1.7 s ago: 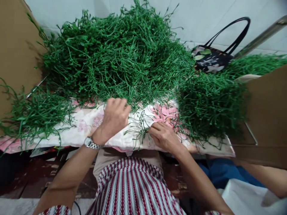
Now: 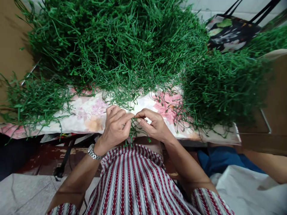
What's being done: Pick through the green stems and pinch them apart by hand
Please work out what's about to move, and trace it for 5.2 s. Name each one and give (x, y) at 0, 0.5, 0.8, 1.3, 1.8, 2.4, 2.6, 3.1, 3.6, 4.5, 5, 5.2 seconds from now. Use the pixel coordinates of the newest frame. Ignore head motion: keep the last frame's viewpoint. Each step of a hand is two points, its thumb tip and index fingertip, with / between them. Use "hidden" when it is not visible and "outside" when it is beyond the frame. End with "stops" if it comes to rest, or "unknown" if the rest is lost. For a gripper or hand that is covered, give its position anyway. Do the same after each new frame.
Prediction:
small bunch of green stems: (133, 127) (132, 132) (133, 135) (131, 130) (131, 123) (118, 136) (120, 133) (123, 129) (126, 130) (125, 132) (115, 138) (121, 131)
left hand: (129, 118)/(134, 117) (128, 123)/(131, 128) (125, 128)/(126, 135) (126, 121)/(127, 128) (127, 118)/(129, 121) (119, 124)/(122, 133) (122, 120)/(125, 122) (122, 119)/(125, 120) (123, 122)/(125, 124) (125, 129)/(118, 137) (121, 131)/(114, 136) (124, 125)/(119, 130)
right hand: (140, 119)/(136, 118) (136, 124)/(135, 124) (138, 129)/(138, 131) (136, 122)/(137, 124) (131, 118)/(129, 114) (139, 137)/(139, 141) (148, 112)/(145, 115) (128, 123)/(126, 124) (128, 123)/(128, 126) (128, 132)/(132, 136) (129, 138)/(134, 142) (127, 120)/(129, 125)

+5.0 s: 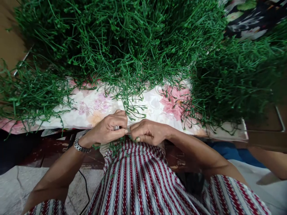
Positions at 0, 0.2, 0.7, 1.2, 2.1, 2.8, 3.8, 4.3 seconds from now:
small bunch of green stems: (123, 136) (128, 129) (133, 123) (135, 127) (135, 125) (126, 114) (142, 118) (140, 122)
left hand: (128, 128)/(122, 134) (131, 122)/(126, 128) (131, 119)/(131, 125) (135, 123)/(134, 128) (135, 118)/(132, 123) (125, 109)/(123, 113) (140, 113)/(139, 117) (137, 120)/(140, 121)
right hand: (138, 136)/(143, 140) (135, 117)/(137, 122) (134, 122)/(135, 124) (137, 127)/(138, 128) (138, 124)/(140, 128) (261, 79)/(245, 83) (145, 118)/(144, 120) (144, 122)/(141, 121)

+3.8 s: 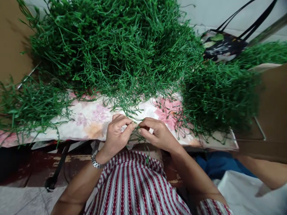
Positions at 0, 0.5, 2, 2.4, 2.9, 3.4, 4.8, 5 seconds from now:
small bunch of green stems: (136, 128) (135, 132) (132, 140) (131, 140) (128, 140) (131, 133) (127, 139) (127, 139)
left hand: (134, 123)/(134, 128) (132, 130)/(134, 131) (129, 135)/(130, 139) (124, 141)/(123, 151) (124, 142)/(119, 151) (128, 128)/(127, 135) (120, 136)/(120, 145) (120, 130)/(122, 136)
right hand: (139, 128)/(138, 130) (138, 132)/(136, 131) (133, 138)/(135, 139) (133, 145)/(139, 149) (135, 141)/(139, 146) (131, 129)/(130, 128) (136, 139)/(138, 144) (140, 130)/(138, 133)

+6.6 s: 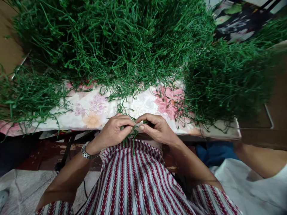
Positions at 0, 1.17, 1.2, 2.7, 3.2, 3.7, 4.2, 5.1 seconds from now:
small bunch of green stems: (134, 128) (134, 125) (134, 125) (134, 123) (134, 128) (129, 125) (134, 120) (131, 119)
left hand: (131, 125)/(135, 129) (132, 125)/(130, 131) (133, 125)/(131, 131) (133, 120)/(132, 125) (131, 125)/(130, 132) (130, 119)/(129, 123) (132, 115)/(133, 118) (133, 118)/(134, 120)
right hand: (139, 127)/(136, 124) (137, 127)/(138, 128) (137, 127)/(138, 128) (136, 120)/(133, 121) (136, 128)/(137, 130) (144, 119)/(143, 124) (137, 116)/(135, 117) (137, 120)/(132, 117)

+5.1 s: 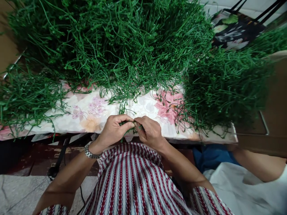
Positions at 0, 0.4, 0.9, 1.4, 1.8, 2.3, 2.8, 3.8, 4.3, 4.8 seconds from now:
small bunch of green stems: (132, 124) (131, 131) (130, 122) (135, 122) (133, 123) (133, 128) (132, 130) (130, 120) (131, 125) (133, 130)
left hand: (134, 123)/(135, 125) (130, 133)/(126, 138) (127, 124)/(127, 126) (132, 122)/(137, 124) (131, 124)/(134, 127) (132, 125)/(134, 129) (133, 130)/(128, 137) (127, 124)/(130, 125) (131, 130)/(134, 123) (129, 128)/(132, 131)
right hand: (138, 125)/(133, 122) (136, 136)/(136, 138) outside (207, 102)/(199, 99) (134, 127)/(136, 125) (137, 125)/(138, 127) (137, 130)/(137, 132) (163, 112)/(162, 113) (135, 128)/(134, 126) (135, 130)/(134, 129)

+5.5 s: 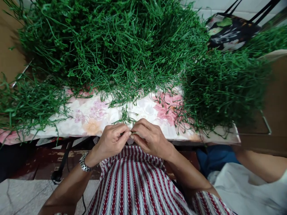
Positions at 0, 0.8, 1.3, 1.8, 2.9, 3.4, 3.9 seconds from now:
small bunch of green stems: (131, 131) (132, 133) (131, 132) (131, 138) (125, 120) stops
left hand: (129, 131)/(128, 137) (131, 134)/(130, 138) (129, 134)/(130, 137) (131, 137)/(130, 143) (128, 142)/(131, 148) unknown
right hand: (134, 135)/(133, 134) (135, 134)/(134, 134) (137, 133)/(133, 134) (139, 131)/(138, 135) (224, 107)/(218, 109) (251, 81)/(262, 66) (132, 110)/(128, 108)

